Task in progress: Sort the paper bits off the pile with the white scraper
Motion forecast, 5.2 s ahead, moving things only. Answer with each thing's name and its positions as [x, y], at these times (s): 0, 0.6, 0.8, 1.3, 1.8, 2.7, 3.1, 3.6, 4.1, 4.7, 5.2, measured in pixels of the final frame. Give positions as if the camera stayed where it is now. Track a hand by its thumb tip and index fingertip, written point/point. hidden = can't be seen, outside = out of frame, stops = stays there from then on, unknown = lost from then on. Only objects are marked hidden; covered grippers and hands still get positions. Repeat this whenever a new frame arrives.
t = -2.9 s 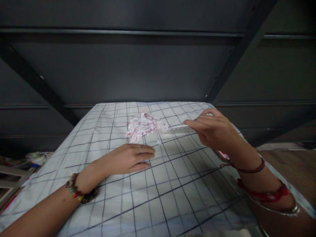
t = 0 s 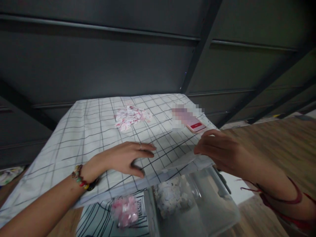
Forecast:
white slotted scraper: [183, 162] [180, 122] [163, 107] [157, 110] [154, 110] [149, 116] [149, 117] [156, 114] [160, 111] [154, 118] [154, 119]
small pink paper bit: hidden hidden hidden hidden hidden [141, 124] [143, 125] [143, 125] [143, 125] [143, 129] [144, 132]
left hand: [144, 177]/[154, 159] [146, 156]/[152, 144] [143, 150]/[146, 137] [141, 146]/[144, 134] [142, 146]/[144, 135] [139, 138]/[140, 132] [138, 136]/[139, 133] [137, 136]/[139, 133] [136, 136]/[139, 134] [135, 134]/[136, 136] [134, 133]/[132, 137]
right hand: [207, 148]/[194, 154] [194, 117]/[183, 117] [172, 102]/[163, 102] [168, 105]/[157, 104] [168, 106]/[157, 107] [165, 110]/[155, 114] [163, 110]/[155, 116] [167, 108]/[158, 113] [173, 105]/[164, 109] [164, 111]/[158, 117] [164, 111]/[159, 117]

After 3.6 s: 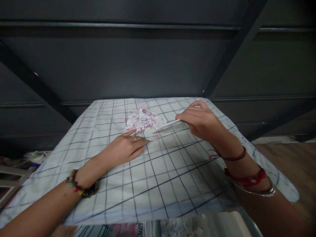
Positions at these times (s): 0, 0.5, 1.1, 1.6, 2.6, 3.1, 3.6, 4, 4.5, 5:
white slotted scraper: [171, 124] [177, 120] [168, 129] [169, 131] [156, 165] [135, 191] [114, 233] outside [163, 176] [173, 108]
small pink paper bit: [155, 135] [155, 135] [154, 141] [154, 145] [151, 167] [130, 198] [106, 232] outside hidden hidden
left hand: [145, 148]/[149, 144] [145, 148]/[149, 144] [144, 146]/[145, 146] [142, 145]/[140, 148] [130, 179]/[138, 156] [98, 213]/[111, 173] [96, 216]/[108, 173] [96, 223]/[108, 174] [98, 209]/[113, 170] [157, 163]/[165, 148]
right hand: [188, 118]/[175, 123] [196, 115]/[183, 119] [182, 122]/[174, 128] [183, 122]/[175, 129] [188, 176]/[167, 169] [167, 203]/[150, 191] outside/[132, 231] unknown

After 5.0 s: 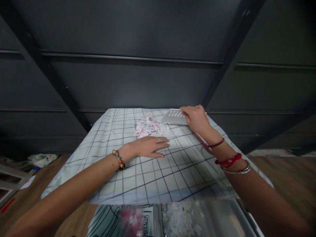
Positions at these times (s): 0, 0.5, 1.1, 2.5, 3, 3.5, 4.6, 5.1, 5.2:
white slotted scraper: [176, 117] [167, 126] [171, 122] [178, 129] [179, 127] [180, 125] [177, 133] [166, 161] [164, 163]
left hand: [163, 158]/[169, 148] [163, 158]/[168, 149] [160, 154]/[164, 148] [159, 150]/[162, 146] [159, 148]/[160, 146] [158, 147]/[157, 146] [152, 157]/[156, 146] [133, 180]/[141, 156] [127, 184]/[137, 158]
right hand: [185, 113]/[178, 112] [175, 122]/[172, 121] [180, 119]/[174, 118] [185, 122]/[181, 125] [186, 122]/[181, 124] [187, 120]/[182, 121] [184, 124]/[182, 129] [183, 159]/[174, 155] [181, 161]/[172, 157]

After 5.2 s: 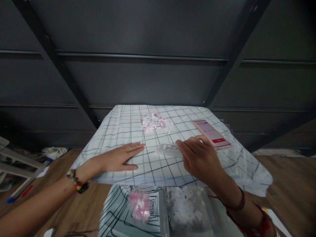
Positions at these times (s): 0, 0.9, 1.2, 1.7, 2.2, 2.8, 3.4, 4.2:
white slotted scraper: [170, 149] [156, 176] [178, 132] [176, 117] [179, 120] [180, 120] [182, 122] [181, 124]
right hand: [186, 148]/[177, 145] [177, 175]/[163, 172] [187, 129]/[183, 129] [182, 112]/[179, 113] [188, 116]/[181, 116] [189, 116]/[183, 116] [189, 117]/[184, 118] [189, 119]/[186, 122]

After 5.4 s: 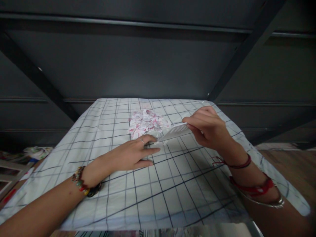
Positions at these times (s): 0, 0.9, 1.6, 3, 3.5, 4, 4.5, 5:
white slotted scraper: [177, 132] [172, 131] [173, 131] [174, 130] [173, 129] [167, 131] [171, 136] [177, 141]
small bunch of white paper bits: [165, 143] [165, 143] [165, 143] [165, 143] [165, 143] [160, 142] [160, 145] [165, 153]
left hand: [154, 165]/[161, 151] [153, 159]/[157, 145] [152, 158]/[154, 145] [152, 158]/[154, 147] [152, 156]/[153, 146] [145, 150]/[144, 147] [147, 158]/[144, 147] [147, 161]/[144, 147]
right hand: [190, 125]/[184, 130] [188, 125]/[181, 128] [187, 125]/[179, 127] [191, 124]/[181, 127] [188, 123]/[179, 125] [187, 126]/[176, 128] [188, 128]/[179, 133] [189, 129]/[184, 134]

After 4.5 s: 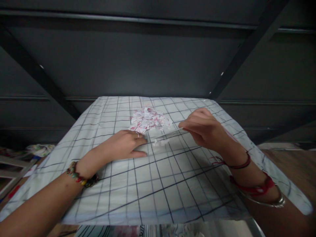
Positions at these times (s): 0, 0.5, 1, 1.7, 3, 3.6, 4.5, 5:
white slotted scraper: [172, 134] [178, 139] [176, 137] [180, 159] [192, 209] outside [178, 118] [184, 122]
small bunch of white paper bits: [160, 143] [165, 150] [167, 153] [168, 165] [178, 209] outside hidden hidden
left hand: [148, 156]/[144, 145] [147, 159]/[145, 145] [147, 159]/[145, 145] [147, 164]/[149, 149] [149, 194]/[166, 156] [152, 205]/[174, 168] [151, 170]/[159, 145] [153, 166]/[160, 144]
right hand: [189, 126]/[180, 131] [190, 127]/[184, 132] [193, 127]/[188, 132] [203, 150]/[191, 152] [228, 199]/[208, 199] outside [191, 110]/[180, 111] [196, 113]/[187, 116]

